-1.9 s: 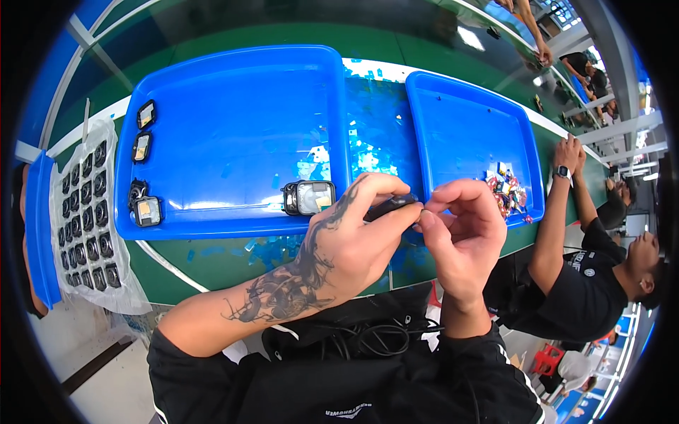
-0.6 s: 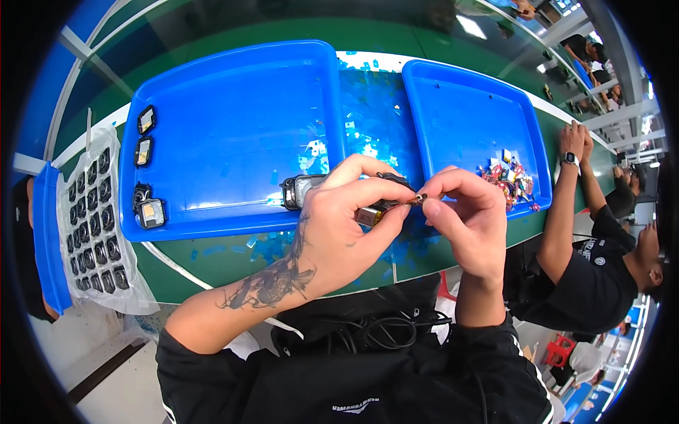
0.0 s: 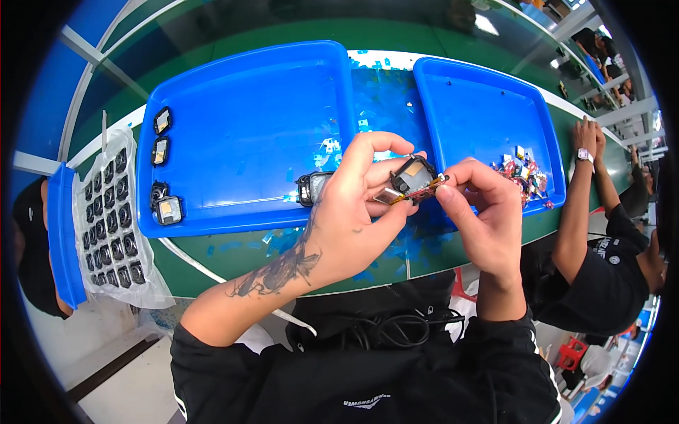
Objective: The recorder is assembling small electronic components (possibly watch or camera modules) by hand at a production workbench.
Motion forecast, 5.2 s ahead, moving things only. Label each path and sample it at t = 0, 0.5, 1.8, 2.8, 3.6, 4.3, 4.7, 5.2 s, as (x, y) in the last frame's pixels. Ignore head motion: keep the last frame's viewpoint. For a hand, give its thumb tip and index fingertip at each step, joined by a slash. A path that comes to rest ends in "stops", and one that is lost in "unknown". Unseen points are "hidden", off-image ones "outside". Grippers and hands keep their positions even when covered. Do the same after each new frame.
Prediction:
black smartwatch case: (414, 175) (415, 176) (390, 27) (513, 30) stops
black smartwatch case: (169, 210) (169, 210) (169, 210) (355, 129) (358, 153) (351, 138) (378, 134) (351, 132)
left hand: (411, 205)/(405, 151) (406, 198)/(397, 148) (392, 173)/(377, 132) (353, 124)/(347, 117) (362, 143)/(354, 127) (361, 137)/(364, 109) (408, 189)/(413, 156) (381, 162)/(386, 144)
right hand: (437, 190)/(438, 190) (432, 190)/(434, 187) (426, 50)/(427, 28) (525, 172)/(524, 167) (518, 180)/(517, 173) (544, 181)/(547, 168) (498, 179)/(504, 151) (498, 137)/(503, 118)

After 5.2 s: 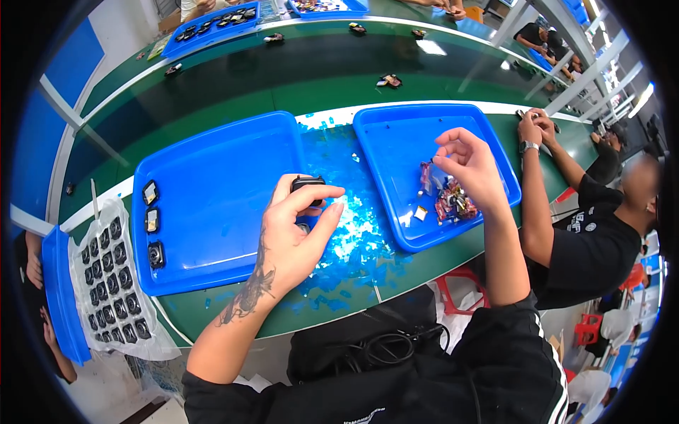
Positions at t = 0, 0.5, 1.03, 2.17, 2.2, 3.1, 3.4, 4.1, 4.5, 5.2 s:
black smartwatch case: (308, 189) (313, 190) (314, 191) (345, 200) (343, 198) (320, 195) (327, 200) (331, 208) (333, 205) (325, 196)
red circuit board with battery: hidden hidden (423, 171) (376, 216) (374, 215) (360, 215) (363, 224) (361, 221) (360, 219) (402, 217)
left hand: (335, 209)/(337, 193) (338, 209)/(342, 196) (337, 211)/(343, 199) (381, 233)/(374, 213) (377, 230)/(372, 215) (353, 214)/(355, 202) (354, 216)/(360, 210) (363, 234)/(357, 219) (361, 231)/(357, 220) (339, 211)/(334, 181)
right hand: (437, 163)/(439, 145) (444, 164)/(444, 155) (435, 166)/(433, 152) (390, 217)/(384, 181) (386, 217)/(381, 180) (438, 187)/(442, 171) (376, 230)/(378, 208) (373, 217)/(373, 207) (374, 213)/(375, 211) (405, 194)/(403, 187)

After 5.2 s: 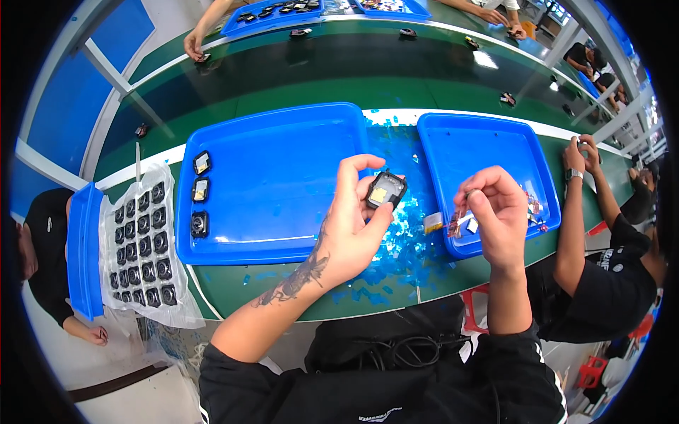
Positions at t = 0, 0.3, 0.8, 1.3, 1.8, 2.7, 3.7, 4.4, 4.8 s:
black smartwatch case: (386, 191) (396, 217) (398, 198) (418, 199) (418, 203) (415, 194) (415, 199) (410, 214) (417, 200)
red circuit board with battery: (454, 223) (402, 232) (428, 211) (415, 233) (411, 237) (405, 229) (425, 223) (429, 227) (422, 218)
left hand: (395, 208)/(394, 178) (392, 215)/(395, 189) (395, 200)/(400, 185) (404, 224)/(410, 184) (403, 224)/(412, 190) (396, 201)/(402, 176) (412, 231)/(425, 210) (414, 232)/(417, 224) (404, 222)/(417, 189)
right hand: (461, 201)/(460, 193) (414, 230)/(410, 219) (427, 215)/(426, 199) (420, 216)/(424, 208) (421, 217)/(424, 211) (403, 250)/(428, 200) (440, 231)/(445, 216) (438, 229)/(440, 219) (430, 221)/(451, 205)

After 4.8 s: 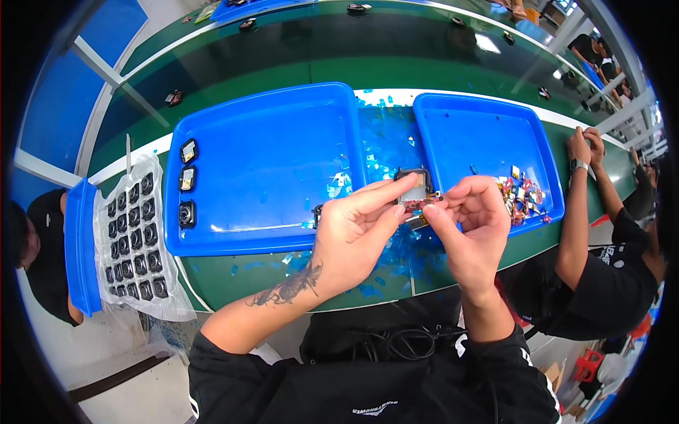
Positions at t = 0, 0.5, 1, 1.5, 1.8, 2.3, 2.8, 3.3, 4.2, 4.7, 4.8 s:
black smartwatch case: (413, 185) (419, 188) (417, 192) (395, 187) (366, 183) (377, 71) (385, 67) (435, 63) stops
black smartwatch case: (188, 214) (188, 214) (188, 214) (188, 214) (188, 214) (188, 214) (188, 214) (185, 215) (410, 177) (394, 187) (389, 186)
red circuit board with battery: (418, 206) (418, 209) (417, 210) (398, 204) (363, 198) (380, 86) (382, 73) (437, 67) stops
red circuit board with battery: hidden hidden hidden hidden hidden hidden hidden hidden (457, 222) (419, 209) (415, 207)
left hand: (399, 210)/(414, 173) (406, 214)/(403, 162) (406, 216)/(400, 168) (397, 201)/(392, 168) (395, 197)/(389, 159) (329, 195)/(312, 156) unknown
right hand: (427, 209)/(450, 192) (420, 207)/(451, 207) (416, 210)/(445, 203) (411, 205)/(420, 187) (408, 195)/(419, 181) (399, 86)/(410, 86) (389, 72)/(405, 74) (486, 89)/(488, 88) (462, 206)/(466, 191) (421, 206)/(427, 199) (419, 204)/(427, 198)

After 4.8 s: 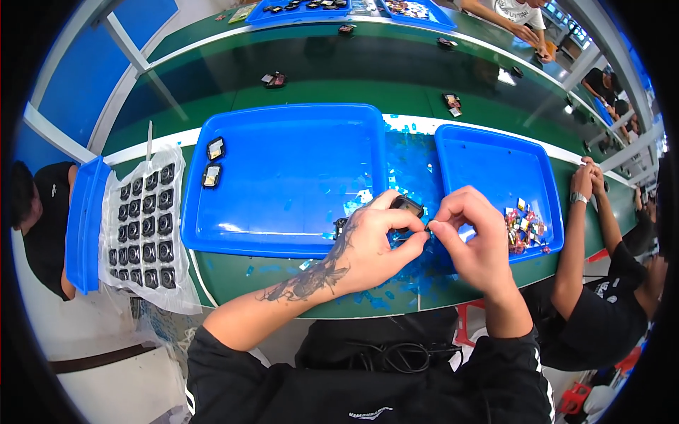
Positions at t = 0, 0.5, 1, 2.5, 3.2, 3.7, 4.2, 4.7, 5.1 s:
black smartwatch case: (406, 208) (406, 209) (394, 191) (423, 202) (423, 208) (432, 218) (422, 188) (417, 205) (414, 209)
red circuit board with battery: (428, 229) (427, 230) (417, 207) (425, 233) (423, 242) (426, 249) (426, 229) (427, 235) (426, 237)
left hand: (423, 241)/(421, 233) (421, 240)/(419, 232) (414, 221)/(413, 218) (410, 226)/(418, 186) (410, 231)/(420, 191) (412, 238)/(426, 194) (400, 217)/(415, 176) (403, 228)/(427, 210) (401, 231)/(424, 212)
right hand: (432, 226)/(439, 221) (432, 223)/(438, 219) (439, 221)/(439, 217) (423, 217)/(427, 211) (422, 216)/(433, 217) (415, 224)/(450, 211) (434, 235)/(441, 214) (429, 250)/(445, 230) (427, 249)/(437, 240)

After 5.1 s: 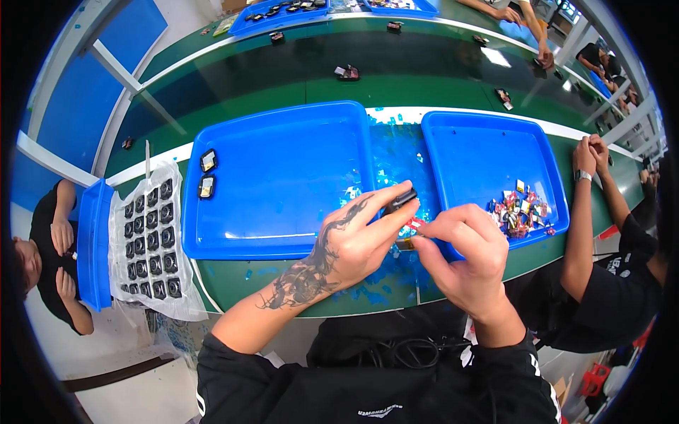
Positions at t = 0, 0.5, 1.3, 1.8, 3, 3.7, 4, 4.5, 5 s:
black smartwatch case: (400, 199) (406, 224) (405, 200) (407, 200) (398, 65) (388, 85) stops
black smartwatch case: (207, 187) (207, 187) (207, 187) (207, 187) (207, 187) (207, 187) (221, 155) (376, 192) (372, 194)
red circuit board with battery: (414, 227) (420, 244) (413, 220) (408, 220) (382, 72) (383, 83) stops
left hand: (393, 223)/(413, 202) (396, 238)/(412, 227) (405, 234)/(420, 210) (395, 230)/(415, 196) (416, 241)/(418, 199) (433, 316)/(449, 323) (382, 262)/(332, 236) (359, 189)/(364, 164) (366, 191)/(366, 171)
right hand: (420, 240)/(428, 230) (432, 247)/(435, 242) (424, 226)/(437, 211) (420, 220)/(443, 205) (382, 83)/(393, 63) (226, 192)/(213, 168) (245, 168)/(245, 158) (397, 188)/(391, 175) (525, 203)/(532, 203)

